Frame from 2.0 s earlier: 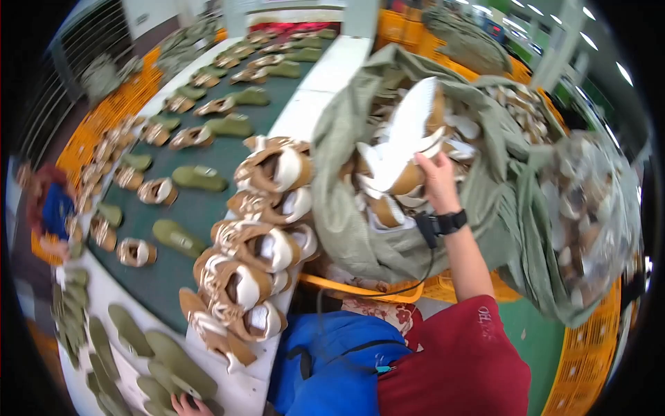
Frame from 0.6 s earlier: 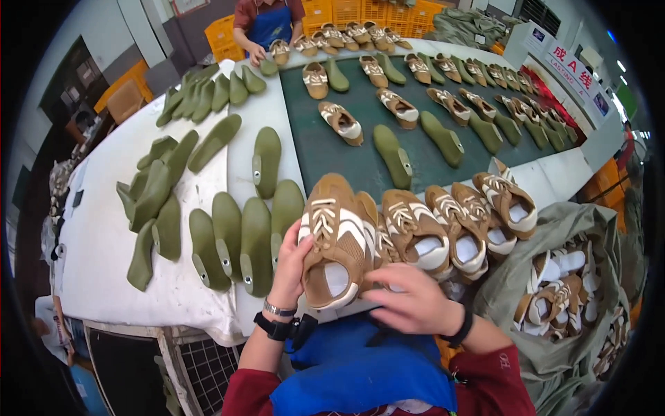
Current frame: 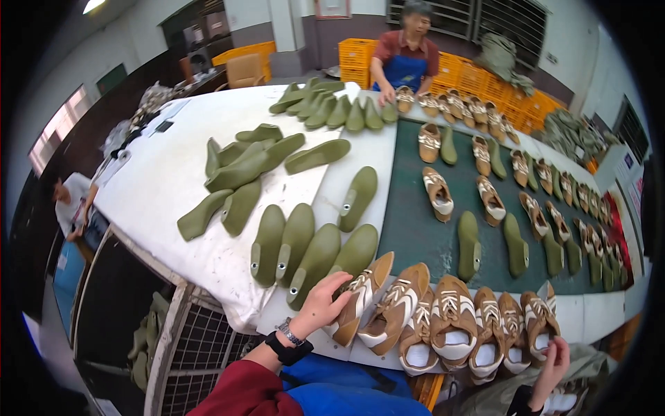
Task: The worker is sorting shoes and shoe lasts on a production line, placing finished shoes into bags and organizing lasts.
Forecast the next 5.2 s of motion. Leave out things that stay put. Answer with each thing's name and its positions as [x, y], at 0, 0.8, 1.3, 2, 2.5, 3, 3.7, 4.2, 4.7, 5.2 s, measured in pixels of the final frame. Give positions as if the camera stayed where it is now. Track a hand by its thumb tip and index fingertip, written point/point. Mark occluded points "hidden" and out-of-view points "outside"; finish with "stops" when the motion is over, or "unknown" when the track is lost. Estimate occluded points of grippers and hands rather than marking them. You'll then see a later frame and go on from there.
brown and white sneaker upper: [362, 296] [364, 298] [364, 298] [364, 298] [364, 298] [369, 293] [429, 211] [409, 151] [403, 181] [406, 177]
green shoe last: [357, 198] [357, 198] [357, 198] [366, 187] [404, 222] [411, 228] stops
left hand: [349, 295]/[349, 277] [265, 291]/[250, 272] [269, 288]/[254, 267] [270, 293]/[255, 271] [269, 291]/[255, 270] [266, 287]/[255, 269] [267, 284]/[258, 269] [266, 291]/[255, 271] [267, 295]/[254, 273] [264, 288]/[256, 269]

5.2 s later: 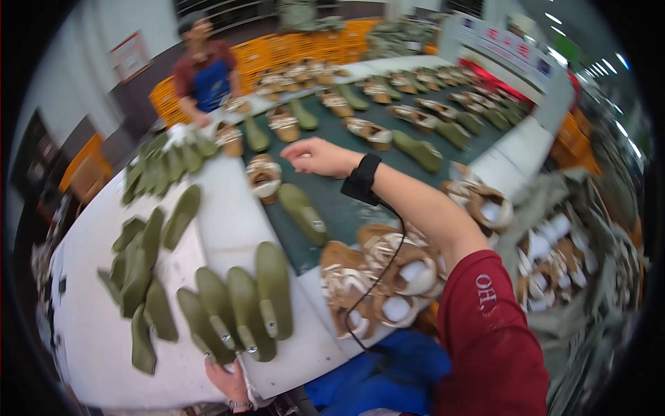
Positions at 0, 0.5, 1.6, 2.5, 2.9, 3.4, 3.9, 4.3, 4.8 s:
brown and white sneaker upper: hidden [550, 267] [533, 242] [520, 263] stops
brown and white sneaker upper: hidden hidden hidden [569, 243] [561, 219] [548, 234] stops
brown and white sneaker upper: hidden hidden hidden hidden [575, 262] [563, 265] [591, 243] [594, 224] [561, 224]
left hand: [235, 364]/[214, 356] [243, 337]/[222, 333] [241, 338]/[222, 334] [208, 363]/[190, 355] [206, 356]/[190, 345] [207, 366]/[194, 353] [215, 359]/[199, 352] [210, 367]/[200, 361] [193, 367]/[183, 362]
right hand: [294, 166]/[284, 158] [566, 264]/[567, 259] [535, 265]/[541, 249] [572, 244]/[568, 253] [549, 247]/[557, 241] [569, 276]/[571, 270] [591, 252]/[595, 252] [613, 229]/[609, 220] [585, 215]/[574, 206]

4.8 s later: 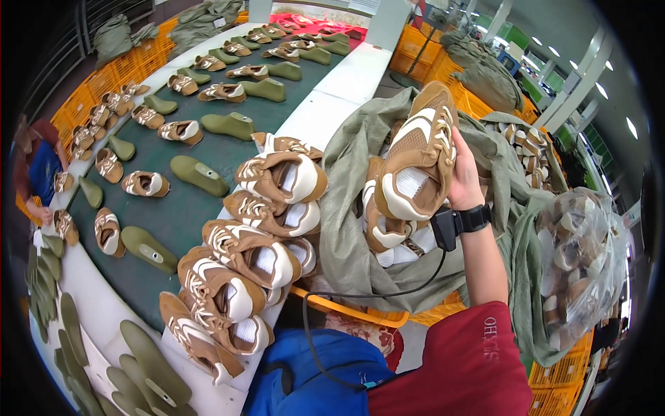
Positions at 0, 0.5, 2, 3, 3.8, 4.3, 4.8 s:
brown and white sneaker upper: [419, 151] [180, 303] [158, 367] [208, 315] stops
green shoe last: [154, 361] [154, 361] [154, 361] [155, 347] [155, 343] [142, 281] [137, 280]
left hand: outside [183, 414]/[155, 402] [171, 392]/[151, 381] [176, 376]/[147, 364] [175, 370]/[149, 362] [145, 297]/[134, 289] [139, 286]/[124, 281]
right hand: [453, 129]/[432, 123] [167, 227]/[150, 250] [190, 368]/[165, 357] [240, 333]/[221, 323] [370, 222]/[374, 195] [368, 224]/[375, 201] [368, 228]/[377, 204]

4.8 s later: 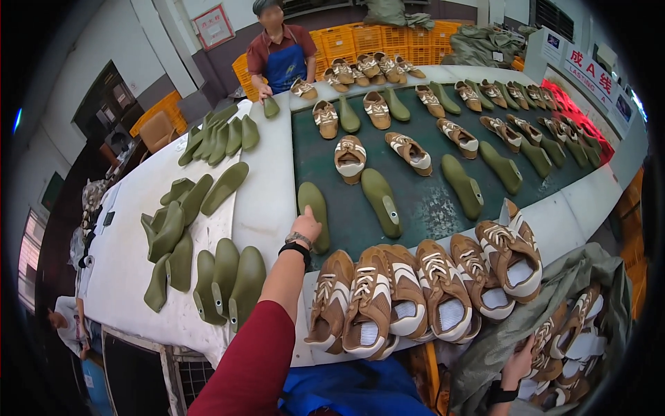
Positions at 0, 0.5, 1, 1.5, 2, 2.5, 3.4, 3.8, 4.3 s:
brown and white sneaker upper: [368, 304] [368, 304] [368, 304] [368, 304] [368, 304] [368, 304] [368, 304] [341, 299] [295, 178]
green shoe last: [246, 284] [246, 284] [246, 284] [245, 285] [273, 235] [290, 207] [252, 239] stops
left hand: [317, 223]/[306, 208] [322, 252]/[314, 230] [250, 315]/[231, 296] [257, 314]/[238, 296] [282, 261]/[270, 240] [297, 222]/[288, 201] [360, 365]/[364, 343] [326, 340]/[327, 320] [303, 201]/[304, 198]
right hand: [514, 344]/[535, 331] [515, 338]/[532, 323] [505, 332]/[518, 326] [485, 338]/[505, 328] [485, 332]/[498, 323] [479, 343]/[492, 329] [478, 337]/[489, 326] [478, 338]/[489, 327] [476, 345]/[488, 331]

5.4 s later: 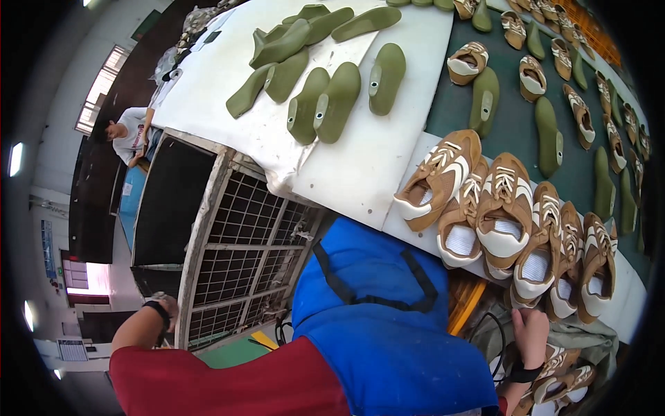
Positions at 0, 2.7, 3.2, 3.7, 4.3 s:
green shoe last: [386, 78] [386, 78] [392, 75] [408, 78] [409, 78]
green shoe last: [286, 75] hidden [277, 56] [302, 34] [300, 5]
left hand: [167, 332]/[165, 321] [313, 48]/[310, 42] [297, 79]/[293, 65] [329, 86]/[332, 67] [366, 43]/[361, 27]

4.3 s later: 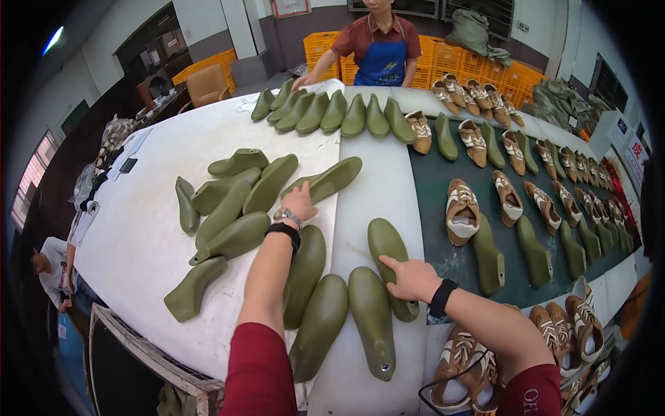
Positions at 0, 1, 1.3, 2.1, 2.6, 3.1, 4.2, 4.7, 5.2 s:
green shoe last: [392, 265] [406, 254] [406, 256] [405, 255] [405, 255] [403, 255] [399, 254] stops
green shoe last: [325, 181] [377, 218] [369, 224] stops
green shoe last: [270, 184] [270, 184] [272, 182] [310, 158] stops
green shoe last: [234, 237] [234, 237] [234, 237] [235, 234] [302, 223] [318, 201] stops
green shoe last: [223, 213] [223, 213] [223, 213] [223, 213] [223, 213] [238, 234] [238, 259] [274, 257] [274, 257]
left hand: [314, 207]/[303, 182] [387, 248]/[362, 212] [259, 197]/[251, 193] [222, 250]/[213, 229] [290, 233]/[284, 235] [259, 248]/[237, 232] [246, 271]/[231, 242] [244, 217]/[239, 204] [218, 209]/[212, 192]
right hand: [392, 284]/[384, 257] [399, 264]/[398, 243] [400, 265]/[400, 245] [399, 263]/[400, 243] [400, 264]/[400, 243] [398, 265]/[397, 244] [395, 261]/[394, 242] [391, 264]/[391, 242] [392, 271]/[391, 248]

